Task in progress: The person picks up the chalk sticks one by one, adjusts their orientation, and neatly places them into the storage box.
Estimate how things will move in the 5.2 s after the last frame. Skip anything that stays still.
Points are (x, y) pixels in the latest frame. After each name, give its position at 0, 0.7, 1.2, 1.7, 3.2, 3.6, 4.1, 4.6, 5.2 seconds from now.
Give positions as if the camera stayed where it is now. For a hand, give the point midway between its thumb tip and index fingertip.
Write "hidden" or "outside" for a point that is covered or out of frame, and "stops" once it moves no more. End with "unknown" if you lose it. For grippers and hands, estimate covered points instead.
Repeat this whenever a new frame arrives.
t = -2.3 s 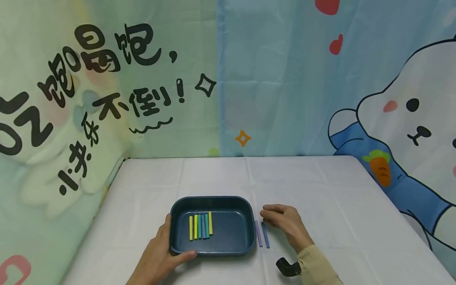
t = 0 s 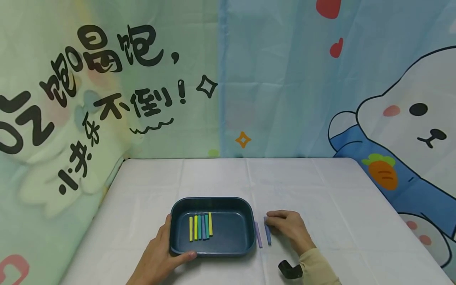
blue chalk stick: (268, 231) (268, 224) (265, 216) (256, 211) (222, 216) (217, 219) (214, 225) stops
right hand: (278, 212) (279, 204) (277, 198) (269, 194) (238, 199) (234, 203) (230, 209) stops

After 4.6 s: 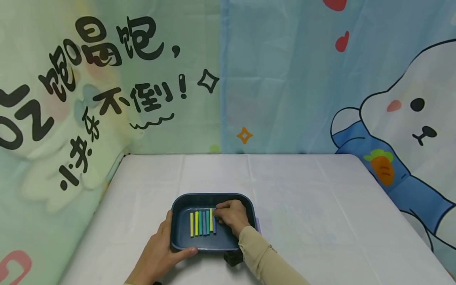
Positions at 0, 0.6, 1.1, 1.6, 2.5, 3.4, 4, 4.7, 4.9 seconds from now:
right hand: (231, 207) (231, 206) (231, 205) (232, 203) (247, 195) (274, 195) (277, 203) (272, 209) (271, 211)

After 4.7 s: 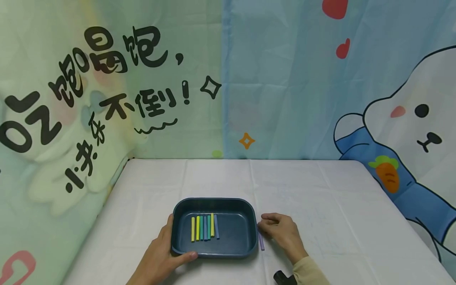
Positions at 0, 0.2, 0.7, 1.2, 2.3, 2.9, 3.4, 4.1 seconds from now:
purple chalk stick: (261, 237) (261, 238) (261, 237) (262, 237) (266, 230) (261, 219) (248, 212) (222, 219)
right hand: (273, 215) (272, 217) (272, 221) (272, 222) (277, 214) (273, 204) (261, 197) (237, 206)

